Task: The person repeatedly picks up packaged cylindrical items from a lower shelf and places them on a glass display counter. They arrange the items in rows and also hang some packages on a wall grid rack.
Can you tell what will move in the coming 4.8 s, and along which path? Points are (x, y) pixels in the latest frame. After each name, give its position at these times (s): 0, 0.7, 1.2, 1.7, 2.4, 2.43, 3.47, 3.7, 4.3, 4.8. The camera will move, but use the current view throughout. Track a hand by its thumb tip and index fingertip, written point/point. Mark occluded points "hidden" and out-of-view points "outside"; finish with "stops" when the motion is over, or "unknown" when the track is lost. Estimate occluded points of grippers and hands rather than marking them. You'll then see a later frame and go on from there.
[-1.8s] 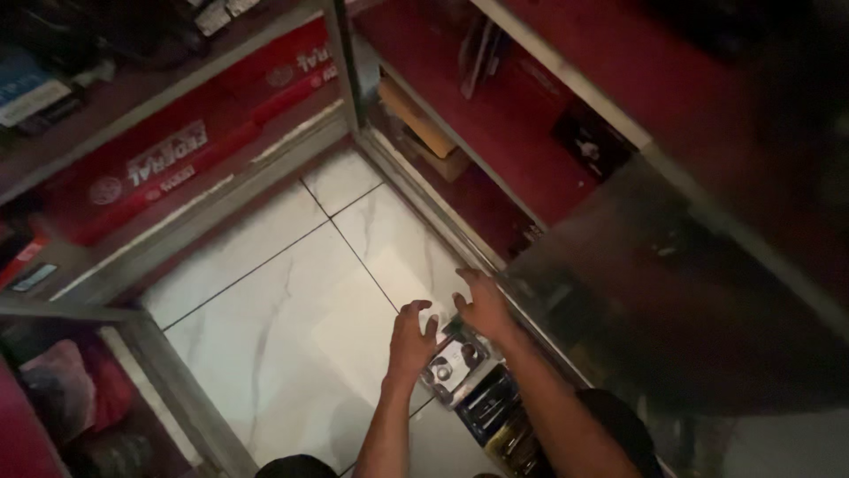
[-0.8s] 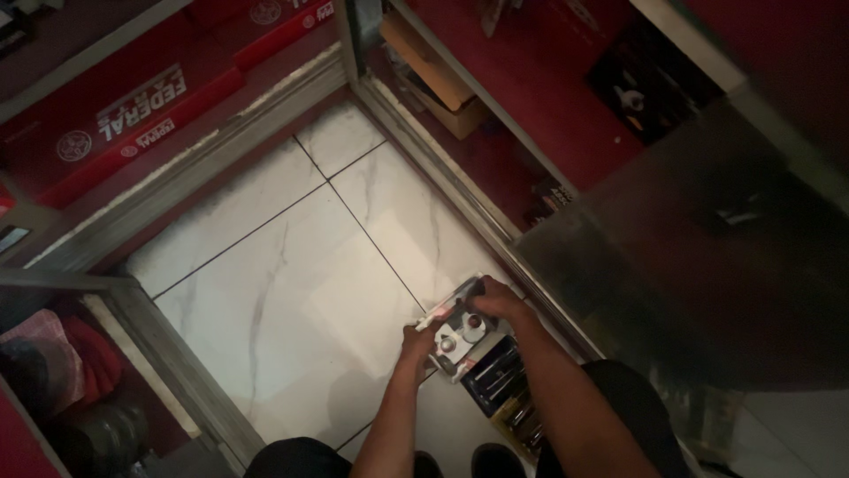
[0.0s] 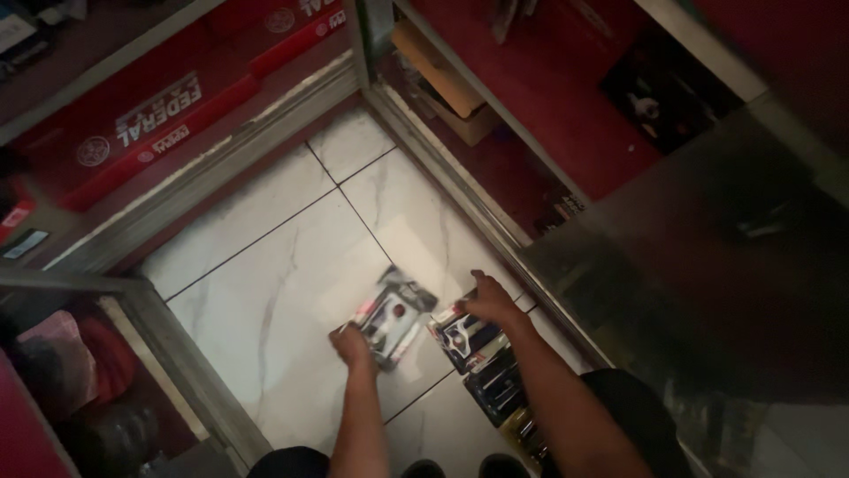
gray handlebar grips in white-and-red blister pack: (391, 316) (397, 313) (406, 342) (372, 374) stops
blue-ended gray grips in white-and-red blister pack: (467, 329) (468, 319) (470, 312) (466, 317) (439, 302) (437, 301) (375, 292) hidden hidden hidden
left hand: (352, 325)/(348, 323) (404, 343)/(378, 307) (399, 346)/(388, 319) (439, 344)/(414, 307) (434, 312)/(421, 313) (431, 310)/(418, 310) (298, 280)/(297, 285) outside/(111, 284) unknown
right hand: (457, 307)/(472, 272) (482, 331)/(466, 306) (484, 325)/(468, 296) (482, 338)/(467, 297) (453, 295)/(459, 274) (450, 294)/(458, 272) (445, 294)/(512, 205) unknown

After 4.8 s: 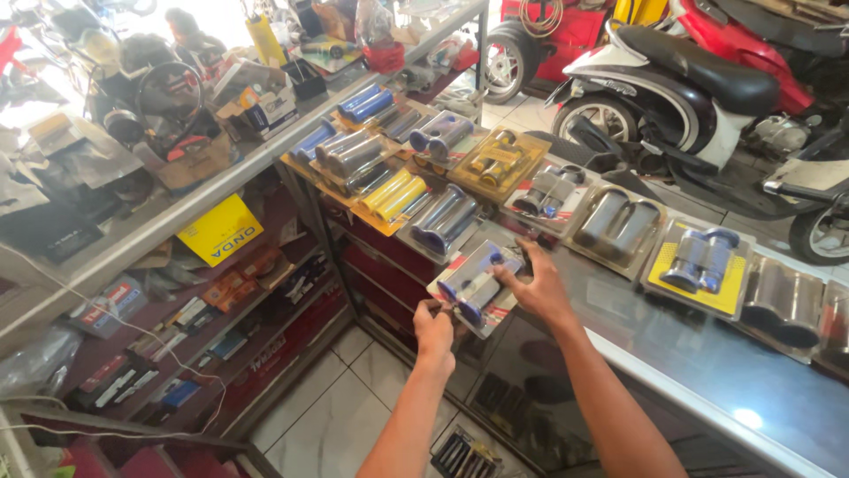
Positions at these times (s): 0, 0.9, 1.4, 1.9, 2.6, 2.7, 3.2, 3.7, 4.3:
blue-ended gray grips in white-and-red blister pack: (479, 281) (494, 260) (497, 257) (509, 260) stops
left hand: (447, 302)/(447, 302) (468, 275)/(465, 275) (481, 287)/(477, 282) (429, 362)/(426, 362) (404, 420)/(399, 417) (404, 422)/(400, 417) (411, 416)/(409, 416) (407, 440)/(402, 441) (413, 453)/(395, 462)
right hand: (497, 269)/(520, 240) (486, 289)/(499, 245) (486, 288)/(505, 242) (469, 360)/(473, 339) (422, 418)/(422, 397) (424, 415)/(424, 394) (427, 414)/(426, 398) (427, 430)/(426, 418) (428, 444)/(428, 439)

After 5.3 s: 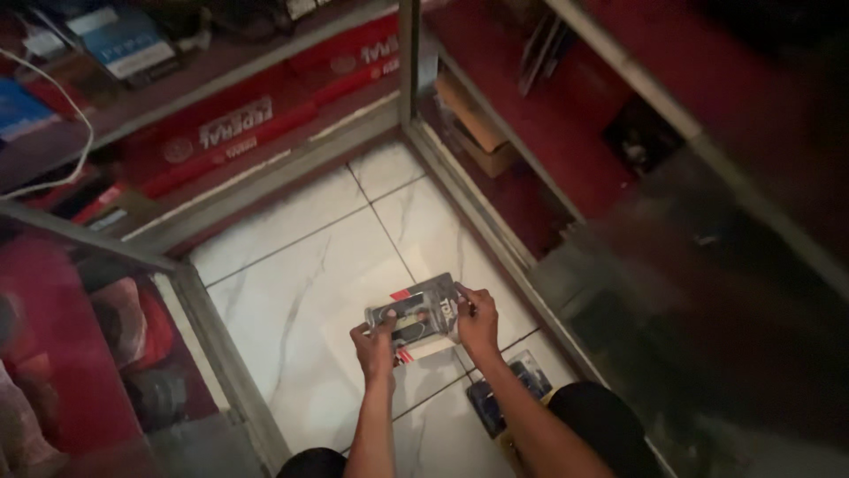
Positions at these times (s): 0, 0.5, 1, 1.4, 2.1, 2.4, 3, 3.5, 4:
gray handlebar grips in white-and-red blister pack: (415, 319) (429, 299) (443, 346) hidden hidden hidden hidden hidden hidden
left hand: (393, 313)/(372, 324) (362, 301)/(389, 289) (343, 325)/(363, 273) unknown
right hand: (463, 300)/(457, 284) (500, 274)/(502, 250) (607, 283)/(588, 234) unknown

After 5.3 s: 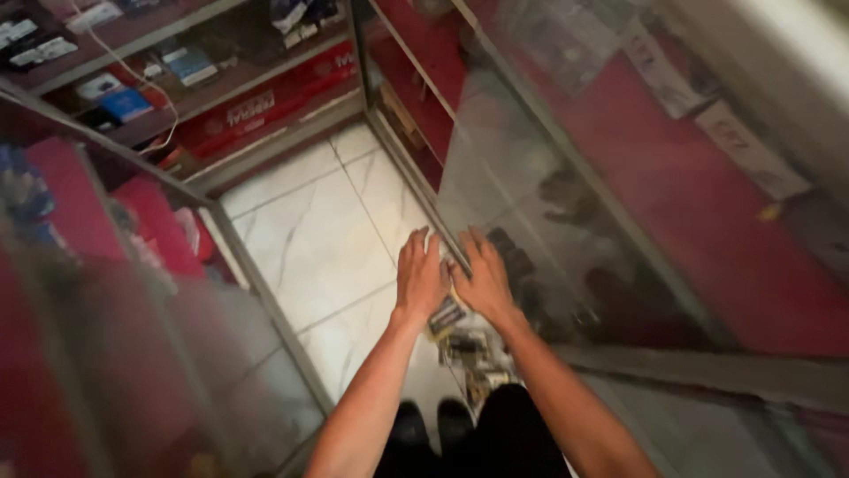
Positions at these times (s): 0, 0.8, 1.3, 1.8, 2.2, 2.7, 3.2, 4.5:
blue-and-black grips in clear blister pack: (410, 257) (410, 257) (418, 277) (402, 270) (403, 276) (420, 277) (801, 41) outside
left hand: (445, 263)/(437, 232) (435, 279)/(428, 261) (426, 297)/(410, 299) (402, 278)/(382, 286) (376, 281)/(381, 273) (369, 281)/(386, 264) (482, 124)/(501, 118) outside
right hand: (454, 267)/(462, 231) (440, 279)/(442, 258) (434, 293)/(437, 286) (421, 278)/(420, 263) (428, 264)/(440, 243) (491, 250)/(491, 226) outside outside

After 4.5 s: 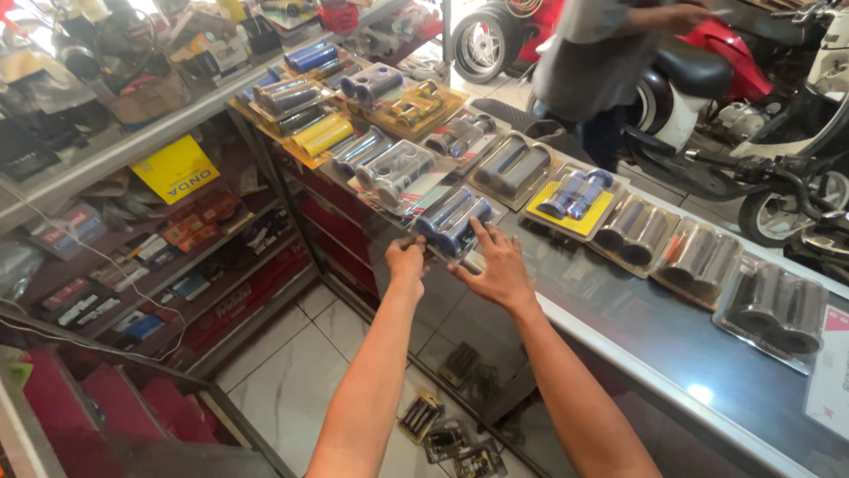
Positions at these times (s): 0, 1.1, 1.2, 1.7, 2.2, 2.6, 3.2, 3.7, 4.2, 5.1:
blue-and-black grips in clear blister pack: (455, 220) (450, 241) stops
red-and-black grips in yellow blister pack: (421, 416) (421, 416) (421, 416) (421, 416) (431, 413) (424, 422) (403, 443) (419, 427) (431, 421) (427, 415)
dark grips in orange blister pack: hidden hidden hidden hidden hidden (439, 400) (430, 408) (420, 397) stops
left hand: (421, 237)/(419, 238) (414, 375)/(402, 364) (414, 392)/(401, 380) (419, 426)/(410, 423) (428, 418)/(417, 429) (414, 430)/(416, 434) (387, 452)/(388, 460) (408, 432)/(395, 443) (418, 424)/(404, 430) (389, 409)/(398, 398)
right hand: (452, 268)/(475, 217) (432, 379)/(421, 348) (432, 394)/(423, 366) (440, 405)/(437, 390) (442, 411)/(439, 393) (439, 403)/(443, 395) (438, 416)/(428, 406) (430, 406)/(423, 388) (430, 409)/(422, 392) (422, 392)/(431, 361)

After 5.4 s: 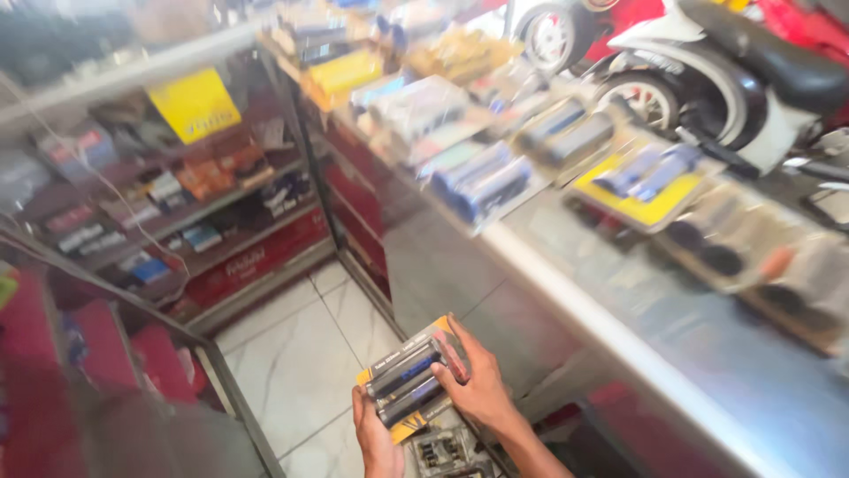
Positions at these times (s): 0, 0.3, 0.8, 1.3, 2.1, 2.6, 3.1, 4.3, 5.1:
dark grips in orange blister pack: (413, 377) (472, 335) (532, 272) (561, 232) (563, 225) (547, 226) (547, 226) hidden hidden
left hand: (363, 388)/(377, 377) (400, 347)/(413, 333) (467, 288)/(479, 288) (513, 263)/(512, 264) (496, 228)/(499, 195) (483, 239)/(478, 201) (428, 367)/(425, 337) (409, 426)/(399, 425) (403, 429)/(406, 426)
right hand: (435, 364)/(451, 315) (517, 303)/(527, 255) (584, 269)/(617, 234) (532, 306)/(591, 239) (530, 287)/(588, 234) (527, 288)/(589, 235) (455, 387)/(464, 351) (434, 411)/(440, 397) (429, 419)/(432, 405)

